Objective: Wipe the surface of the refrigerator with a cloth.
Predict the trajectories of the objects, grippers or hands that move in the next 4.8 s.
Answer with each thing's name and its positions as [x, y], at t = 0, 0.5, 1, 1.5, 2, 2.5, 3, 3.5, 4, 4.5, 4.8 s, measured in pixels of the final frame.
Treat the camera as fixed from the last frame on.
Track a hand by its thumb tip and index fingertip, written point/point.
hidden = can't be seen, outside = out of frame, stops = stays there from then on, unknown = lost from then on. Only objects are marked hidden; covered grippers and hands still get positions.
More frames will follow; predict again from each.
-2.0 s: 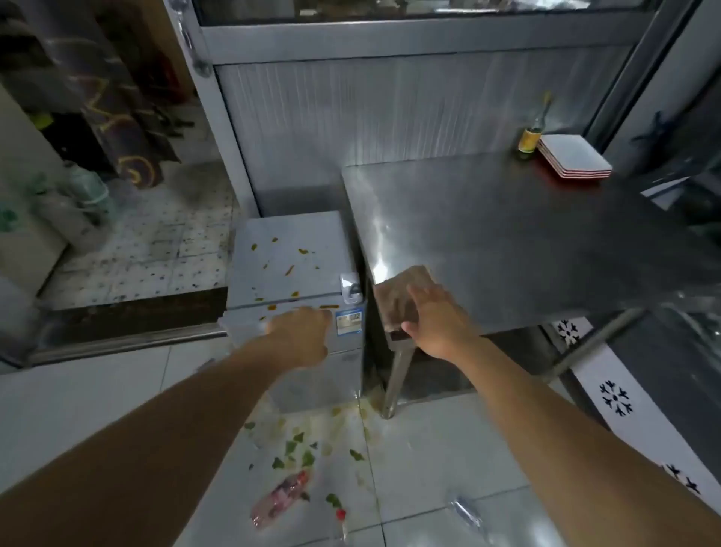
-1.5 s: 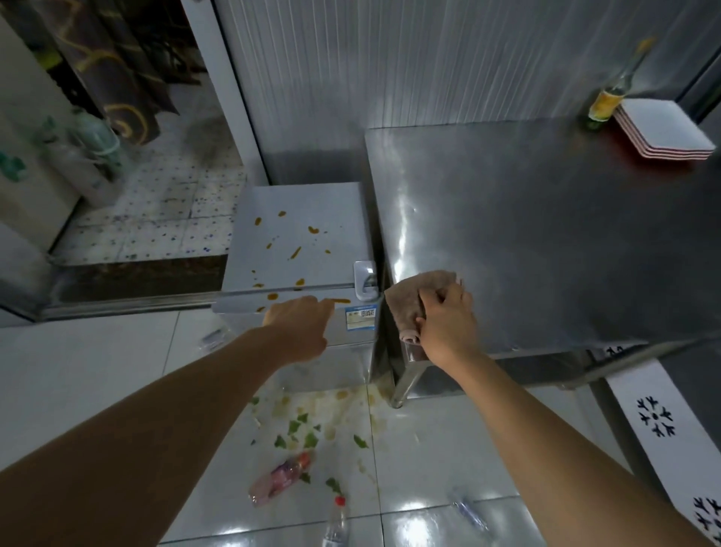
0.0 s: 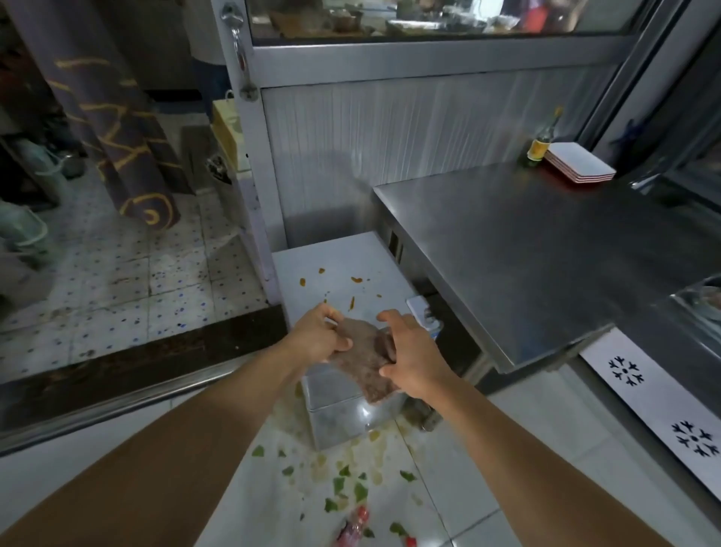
brown cloth: [364, 356] [409, 325] [397, 317] [365, 331] [340, 336] [359, 334] [312, 353] [361, 328] [305, 296] [295, 258] [314, 257]
left hand: [350, 344]/[345, 326] [385, 316]/[400, 303] [358, 310]/[379, 301] [323, 319]/[339, 304] [301, 331]/[316, 311] [283, 344]/[300, 316] [279, 343]/[290, 315] [294, 333]/[309, 315] [265, 295]/[274, 276] [257, 269]/[265, 253] [268, 271]/[277, 251]
right hand: [376, 367]/[376, 320] [422, 335]/[425, 308] [392, 325]/[395, 306] [355, 344]/[360, 331] [330, 344]/[338, 328] [341, 338]/[355, 320] [307, 376]/[306, 357] [345, 337]/[362, 318] [285, 314]/[289, 289] [269, 266]/[273, 247] [304, 257]/[310, 240]

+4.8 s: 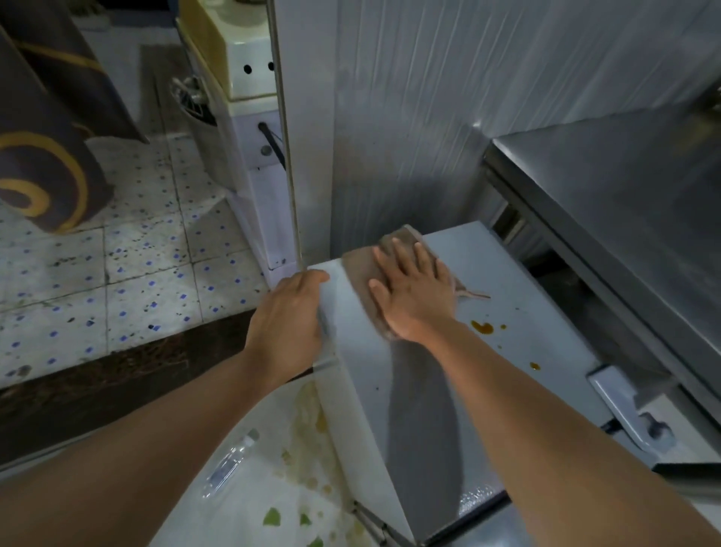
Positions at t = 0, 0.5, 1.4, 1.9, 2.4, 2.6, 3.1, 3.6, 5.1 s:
brown cloth: [389, 274] [432, 264] [477, 342] [490, 399] [510, 442] [574, 422] [500, 508] [529, 514] [594, 423]
left hand: [309, 313]/[325, 267] [349, 286]/[374, 257] [378, 347]/[404, 313] [385, 380]/[411, 334] [405, 420]/[437, 369] [407, 451]/[445, 397] [407, 483]/[437, 435] [510, 484]/[494, 441] [488, 382]/[505, 342]
right hand: [372, 277]/[379, 240] [415, 268]/[422, 232] [444, 360]/[444, 317] [460, 428]/[462, 373] [498, 482]/[500, 412] [568, 437]/[577, 383] outside/[485, 469] [539, 543]/[556, 529] [600, 492]/[597, 447]

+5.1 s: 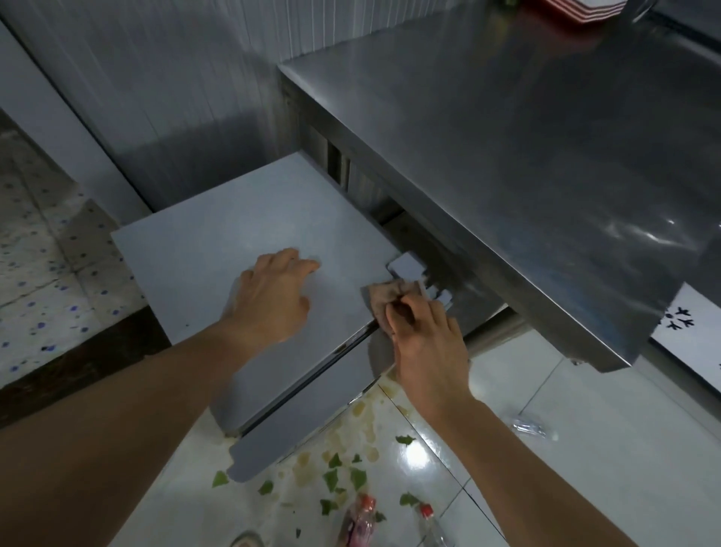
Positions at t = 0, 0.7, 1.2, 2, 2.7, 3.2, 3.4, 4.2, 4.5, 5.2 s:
brown cloth: [391, 301] [370, 242] [338, 193] [283, 162] [207, 193] [134, 226] [118, 236] [302, 184] [231, 237] [309, 248]
left hand: [303, 294]/[315, 255] [277, 249]/[282, 213] [274, 243]/[279, 214] [247, 223]/[245, 196] [156, 280]/[150, 246] [91, 301]/[84, 268] [81, 310]/[74, 276] [145, 287]/[159, 245] [142, 293]/[160, 250] [166, 316]/[188, 284]
right hand: [400, 353]/[394, 319] [377, 284]/[370, 242] [341, 235]/[341, 192] [287, 171]/[277, 152] [214, 201]/[198, 186] [138, 247]/[119, 229] [126, 255]/[108, 245] [311, 229]/[304, 181] [242, 280]/[223, 239] [306, 286]/[302, 243]

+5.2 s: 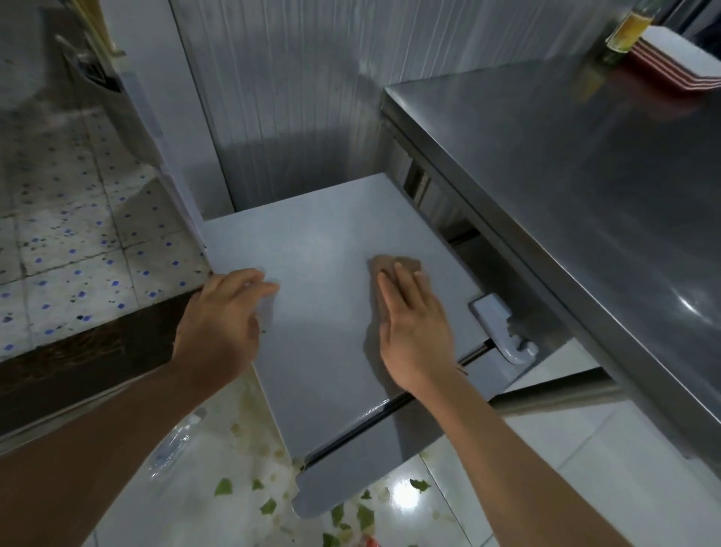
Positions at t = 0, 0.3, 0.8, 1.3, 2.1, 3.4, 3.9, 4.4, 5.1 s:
brown cloth: [394, 273] [440, 254] [372, 261] [249, 275] [440, 281] [487, 304] [387, 391] [396, 401] [463, 357]
left hand: [246, 319]/[269, 289] [239, 320]/[260, 293] [219, 329]/[250, 291] [187, 334]/[207, 280] [272, 372]/[303, 328] [340, 398]/[360, 352] [252, 474]/[288, 408] [253, 485]/[293, 421] [244, 484]/[287, 417]
right hand: [385, 312]/[386, 267] [428, 285]/[440, 248] [364, 300]/[367, 258] [234, 329]/[235, 276] [427, 324]/[436, 273] [485, 341]/[485, 292] [389, 458]/[376, 400] [416, 436]/[401, 412] [467, 388]/[465, 354]

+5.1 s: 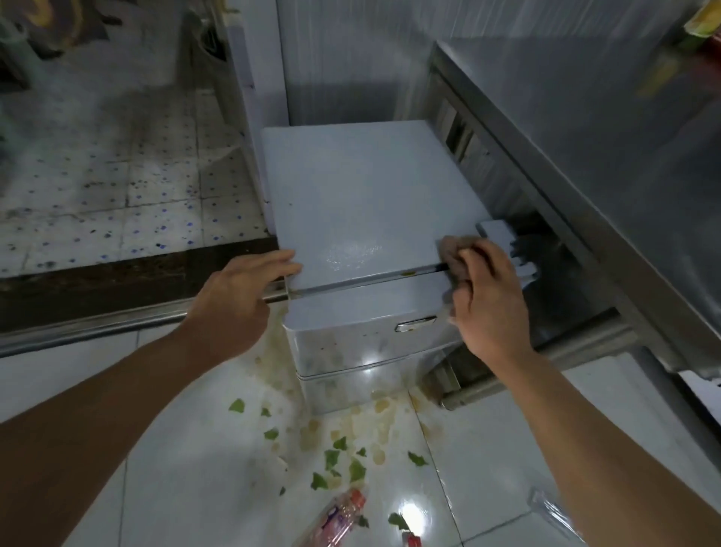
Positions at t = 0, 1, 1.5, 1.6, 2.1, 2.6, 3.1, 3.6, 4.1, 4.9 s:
brown cloth: [457, 256] [290, 323] [287, 313] [285, 319] [296, 347] [442, 303] [462, 298] [481, 329] [492, 305] [426, 327]
left hand: [248, 299]/[293, 260] [252, 326]/[270, 303] [251, 336]/[274, 313] [244, 332]/[262, 308] [261, 339]/[293, 320] [293, 333]/[299, 335] [335, 332]/[336, 305] [335, 334]/[338, 305] [332, 335]/[337, 304] [324, 334]/[335, 306]
right hand: [456, 285]/[461, 256] [328, 361]/[286, 326] [320, 333]/[288, 323] [312, 340]/[284, 326] [328, 361]/[290, 357] [416, 316]/[452, 303] [439, 311]/[468, 295] [453, 333]/[493, 321] [460, 311]/[494, 300] [410, 343]/[429, 322]

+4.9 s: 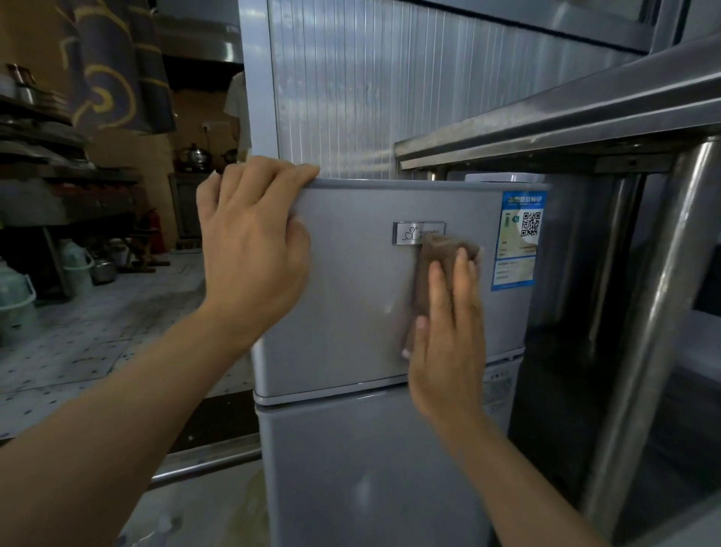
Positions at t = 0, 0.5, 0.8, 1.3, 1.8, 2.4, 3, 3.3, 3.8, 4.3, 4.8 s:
brown cloth: [442, 271] [344, 271] [444, 269] [307, 279] [276, 380] [316, 380] [448, 371] [511, 354] [506, 397] [445, 395] [443, 409]
left hand: [290, 220]/[304, 169] [254, 264]/[240, 176] [250, 313]/[227, 232] [226, 360]/[225, 288] [216, 383]/[217, 331] [265, 371]/[263, 356] [270, 368]/[260, 360] [267, 368]/[258, 360] [269, 368]/[260, 366] [271, 432]/[270, 431] [267, 437]/[267, 427]
right hand: [427, 311]/[443, 263] [322, 332]/[327, 277] [421, 308]/[439, 259] [303, 335]/[291, 279] [312, 414]/[263, 383] [327, 434]/[307, 393] [445, 398]/[442, 366] [502, 356]/[519, 322] [513, 397]/[524, 368] [430, 411]/[439, 392] [434, 416]/[450, 390]

